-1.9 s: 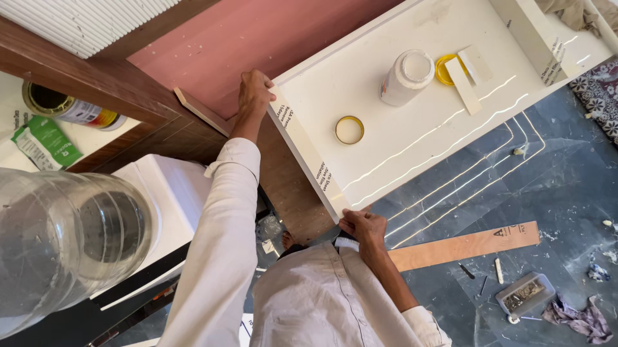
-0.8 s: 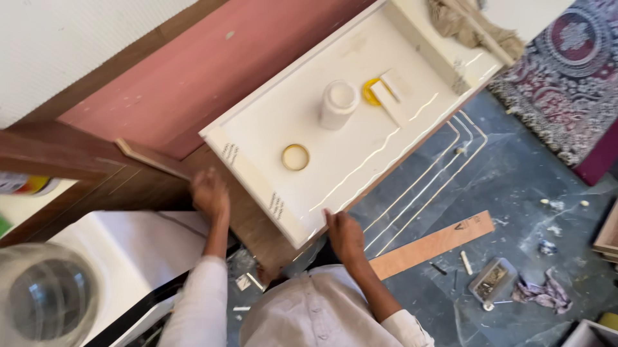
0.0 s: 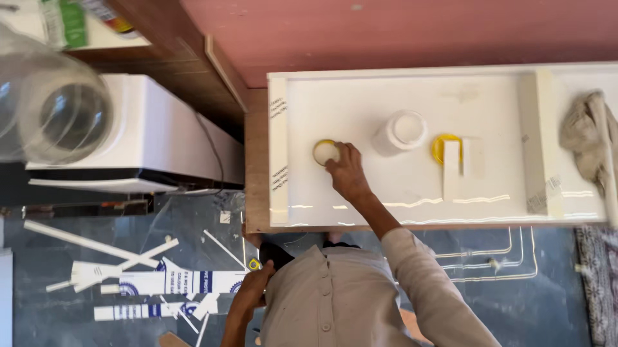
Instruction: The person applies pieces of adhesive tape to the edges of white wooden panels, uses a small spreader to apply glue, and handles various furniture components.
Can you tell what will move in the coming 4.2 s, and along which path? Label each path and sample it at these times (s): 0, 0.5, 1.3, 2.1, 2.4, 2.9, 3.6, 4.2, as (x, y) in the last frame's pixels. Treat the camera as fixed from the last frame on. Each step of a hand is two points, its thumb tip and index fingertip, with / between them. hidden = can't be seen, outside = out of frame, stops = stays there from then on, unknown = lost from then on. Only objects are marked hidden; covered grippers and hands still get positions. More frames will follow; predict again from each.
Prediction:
roll of masking tape with yellow core: (326, 152) (271, 221) (283, 240) (324, 204) (336, 180) (324, 177) stops
piece of masking tape: hidden hidden (11, 264) (192, 285) (150, 265) (163, 237) (197, 224) (203, 221)
left hand: (269, 263)/(271, 271) (266, 213)/(267, 205) (271, 240)/(259, 226) (243, 243)/(228, 227) (256, 229)/(250, 215) (250, 213)/(249, 206) (264, 204)/(264, 202) (266, 199)/(265, 200)
right hand: (331, 169)/(329, 164) (298, 234)/(294, 228) (282, 233)/(283, 225) (311, 213)/(310, 192) (320, 197)/(327, 180) (293, 205)/(295, 208) (290, 204)/(292, 207) (291, 200)/(294, 207)

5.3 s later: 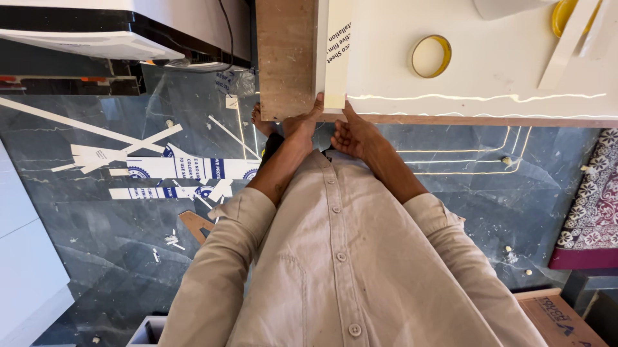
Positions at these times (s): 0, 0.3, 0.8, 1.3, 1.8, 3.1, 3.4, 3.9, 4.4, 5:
roll of masking tape with yellow core: (431, 56) (431, 56) (431, 56) (380, 85) (356, 122) (402, 159) (430, 91) (428, 85) stops
piece of masking tape: hidden hidden hidden hidden hidden hidden (443, 83) outside outside outside
left hand: (323, 96)/(311, 113) (303, 102)/(299, 96) (303, 88)/(300, 88) (334, 98)/(338, 82) (328, 96)/(329, 95) (406, 134)/(402, 140) (386, 110)/(391, 101) outside/(352, 15) outside outside
right hand: (345, 100)/(340, 125) (369, 104)/(355, 107) (377, 87)/(371, 88) (382, 104)/(384, 101) (363, 138)/(360, 98) (404, 134)/(397, 140) (416, 102)/(416, 61) (358, 29)/(356, 37) outside outside

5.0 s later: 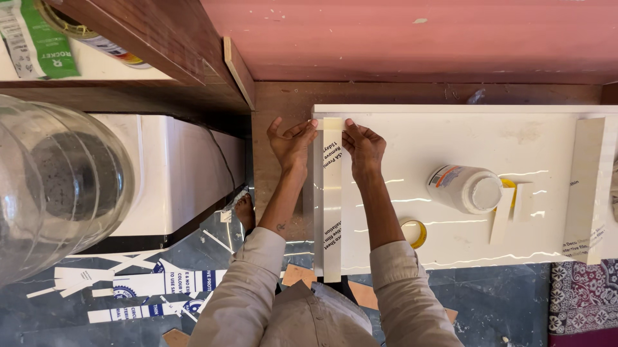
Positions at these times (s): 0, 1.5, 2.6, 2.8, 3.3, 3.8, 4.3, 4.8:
roll of masking tape with yellow core: (412, 233) (412, 233) (412, 233) (384, 259) (369, 301) (387, 303) (376, 302) (412, 248)
piece of masking tape: (332, 123) (330, 123) (340, 159) stops
piece of masking tape: hidden hidden hidden hidden hidden outside outside (359, 337)
left hand: (315, 122)/(280, 117) (305, 129)/(282, 139) (305, 265)/(293, 253) (354, 287)/(354, 274) (345, 273)/(344, 273) (373, 314)/(366, 299) (375, 317)/(362, 333) (350, 303)/(332, 293)
right hand: (350, 121)/(348, 127) (346, 119)/(340, 131) (406, 265)/(409, 255) (390, 276)/(391, 269) (383, 326)/(374, 294) (387, 308)/(380, 298) (385, 303)/(380, 300) (397, 268)/(409, 255)

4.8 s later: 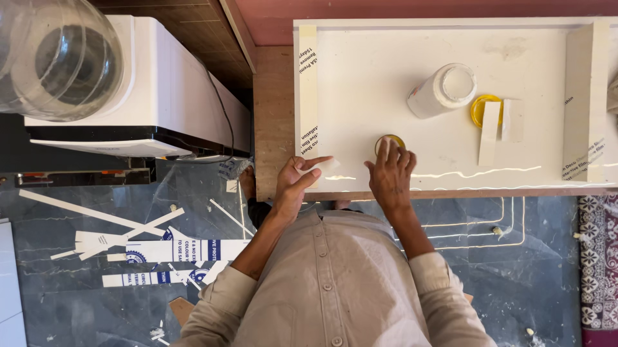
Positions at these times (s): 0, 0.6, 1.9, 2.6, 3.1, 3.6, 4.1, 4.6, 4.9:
roll of masking tape with yellow core: (389, 147) (393, 148) (393, 148) (393, 148) (369, 149) (356, 153) (352, 186) (363, 201) (361, 197)
left hand: (318, 173)/(302, 167) (301, 163)/(295, 163) (307, 161)/(305, 164) (283, 167)/(270, 172) (322, 167)/(287, 150) (333, 159)/(312, 133) (333, 158)/(331, 159) (319, 165)/(316, 164) (322, 167)/(318, 165)
right hand: (371, 158)/(380, 137) (330, 164)/(331, 169) (324, 164)/(319, 171) (375, 169)/(381, 161) (368, 170)/(373, 162) (357, 175)/(363, 166) (362, 199)/(357, 188) (363, 190)/(352, 174) (361, 194)/(351, 180)

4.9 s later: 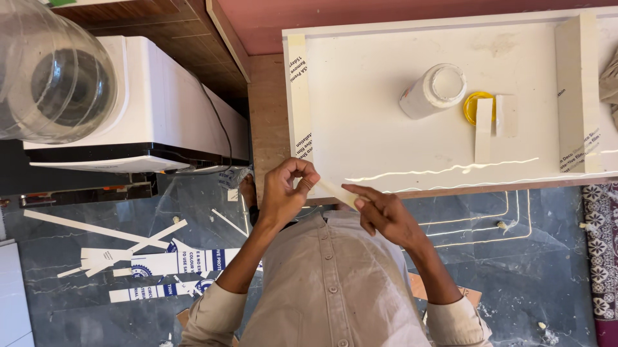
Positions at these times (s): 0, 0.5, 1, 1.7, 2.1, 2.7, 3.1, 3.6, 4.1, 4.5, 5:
roll of masking tape with yellow core: (357, 203) (369, 204) (372, 204) (384, 152) (401, 157) (401, 157) (401, 157) (401, 157) (401, 157) (399, 156) (384, 169)
piece of masking tape: hidden (342, 198) (339, 199) (324, 169) (311, 160) (306, 159) (306, 159) (308, 160) (309, 163) hidden hidden
left hand: (316, 176)/(313, 174) (351, 204)/(344, 188) (353, 198)/(340, 197) (320, 181)/(304, 176) (305, 165)/(301, 157) (293, 155)/(289, 158) (292, 153)/(288, 157) (299, 154)/(297, 159) (299, 154)/(280, 172) (315, 160)/(292, 144) (336, 174)/(331, 152)
right hand: (356, 201)/(346, 187) (360, 198)/(357, 189) (363, 198)/(361, 189) (367, 167)/(372, 141) (330, 155)/(331, 159) (319, 154)/(321, 160) (319, 153)/(320, 159) (318, 155)/(313, 163) (316, 160)/(321, 177) (393, 168)/(397, 158) (382, 176)/(385, 170)

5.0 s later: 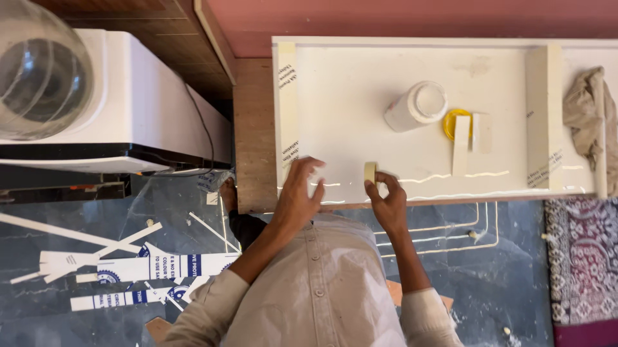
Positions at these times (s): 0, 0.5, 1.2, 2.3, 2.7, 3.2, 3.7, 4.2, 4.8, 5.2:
roll of masking tape with yellow core: (371, 174) (330, 186) (350, 208) (354, 207) (381, 160) stops
piece of masking tape: hidden hidden (312, 195) (333, 203) (310, 180) (295, 160) (295, 145) (297, 150) stops
left hand: (325, 179)/(320, 158) (332, 205)/(328, 188) (291, 185)/(291, 186) (334, 204)/(329, 207) (308, 190)/(294, 181) (286, 163)/(282, 159) (279, 143)/(280, 147) (280, 147)/(281, 151) (291, 148)/(294, 157) (286, 153)/(274, 162)
right hand: (369, 182)/(372, 176) (361, 189)/(332, 175) (337, 206)/(341, 196) (349, 201)/(342, 199) (360, 166)/(360, 139) (318, 155)/(318, 157) (311, 142)/(314, 147) (312, 146)/(313, 151) (306, 145)/(304, 165) (306, 148)/(313, 171)

